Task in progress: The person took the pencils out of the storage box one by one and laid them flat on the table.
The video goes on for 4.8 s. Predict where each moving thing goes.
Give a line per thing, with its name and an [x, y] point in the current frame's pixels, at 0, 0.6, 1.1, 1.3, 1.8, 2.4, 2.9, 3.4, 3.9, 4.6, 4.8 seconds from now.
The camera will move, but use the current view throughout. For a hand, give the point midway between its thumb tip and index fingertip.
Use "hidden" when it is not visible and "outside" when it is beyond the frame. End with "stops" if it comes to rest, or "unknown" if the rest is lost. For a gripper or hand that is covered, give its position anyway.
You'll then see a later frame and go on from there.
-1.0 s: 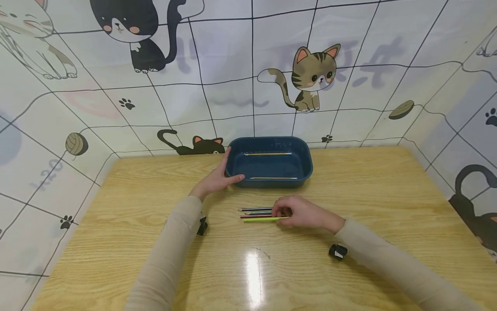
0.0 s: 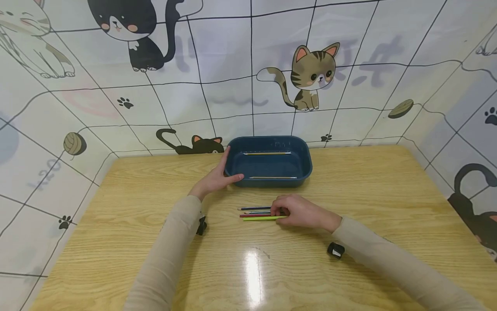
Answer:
right hand: [277, 221] [277, 220] [278, 214] [280, 207] [282, 192] [282, 176] [280, 171] [276, 174] stops

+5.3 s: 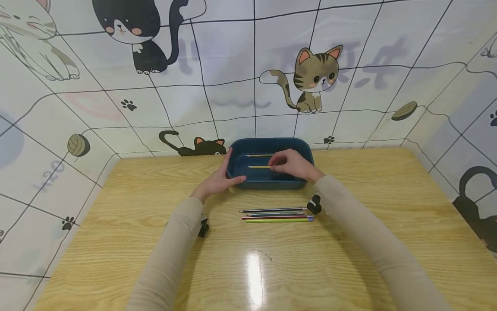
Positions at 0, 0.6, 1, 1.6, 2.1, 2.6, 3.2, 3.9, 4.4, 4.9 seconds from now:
yellow and black striped pencil: [273, 167] [271, 168] [275, 169] [279, 173] [280, 184] [283, 200] [282, 206] stops
right hand: [273, 168] [273, 168] [278, 170] [283, 174] [285, 186] [287, 202] [285, 206] stops

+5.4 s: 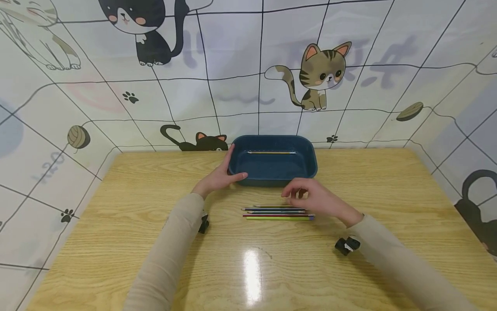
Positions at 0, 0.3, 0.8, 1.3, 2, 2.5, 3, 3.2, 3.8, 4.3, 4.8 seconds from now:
right hand: [289, 199] [290, 194] [295, 181] [294, 169] [287, 156] [283, 152] [278, 160] [281, 161] [280, 159] [279, 153] [286, 143]

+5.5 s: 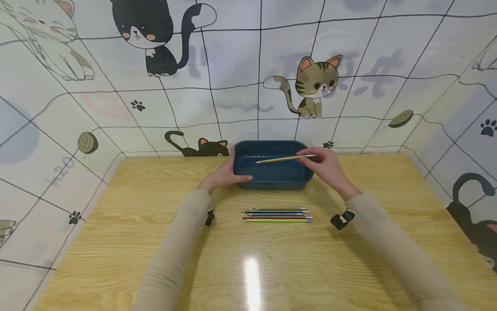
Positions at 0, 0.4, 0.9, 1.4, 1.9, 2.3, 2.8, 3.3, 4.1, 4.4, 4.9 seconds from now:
yellow and black striped pencil: [285, 159] [291, 170] [293, 185] [289, 201] [286, 216] [285, 219] [285, 222] [283, 223] stops
right hand: [302, 157] [310, 169] [311, 183] [306, 199] [300, 214] [301, 220] [303, 224] [303, 223] [301, 222] [300, 222] [295, 218]

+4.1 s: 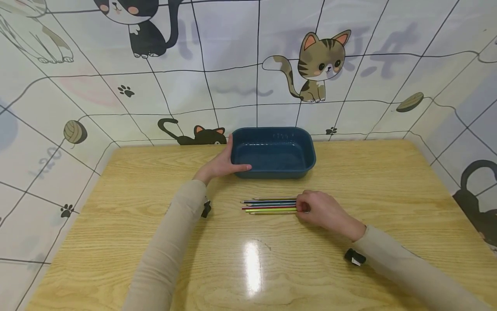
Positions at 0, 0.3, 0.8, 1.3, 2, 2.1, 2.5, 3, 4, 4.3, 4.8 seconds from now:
coral orange pencil: hidden hidden hidden hidden hidden hidden hidden hidden hidden [275, 173] [276, 162]
right hand: [303, 215] [301, 214] [297, 210] [293, 200] [285, 171] [283, 168] [278, 163] [276, 166] [273, 171] [274, 172] [276, 163]

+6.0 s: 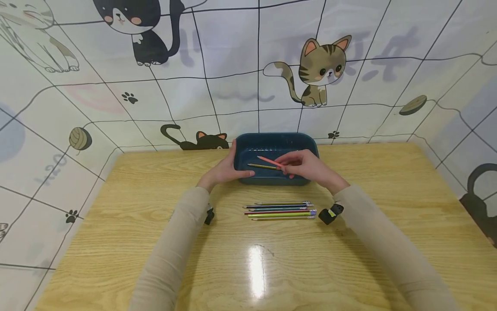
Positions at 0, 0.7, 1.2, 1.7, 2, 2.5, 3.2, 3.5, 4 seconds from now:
coral orange pencil: [281, 166] [285, 195] [286, 212] [286, 226] [286, 226] [283, 222] stops
right hand: [282, 166] [287, 196] [286, 212] [287, 220] [289, 225] [289, 223] [289, 214] [290, 199] [287, 175]

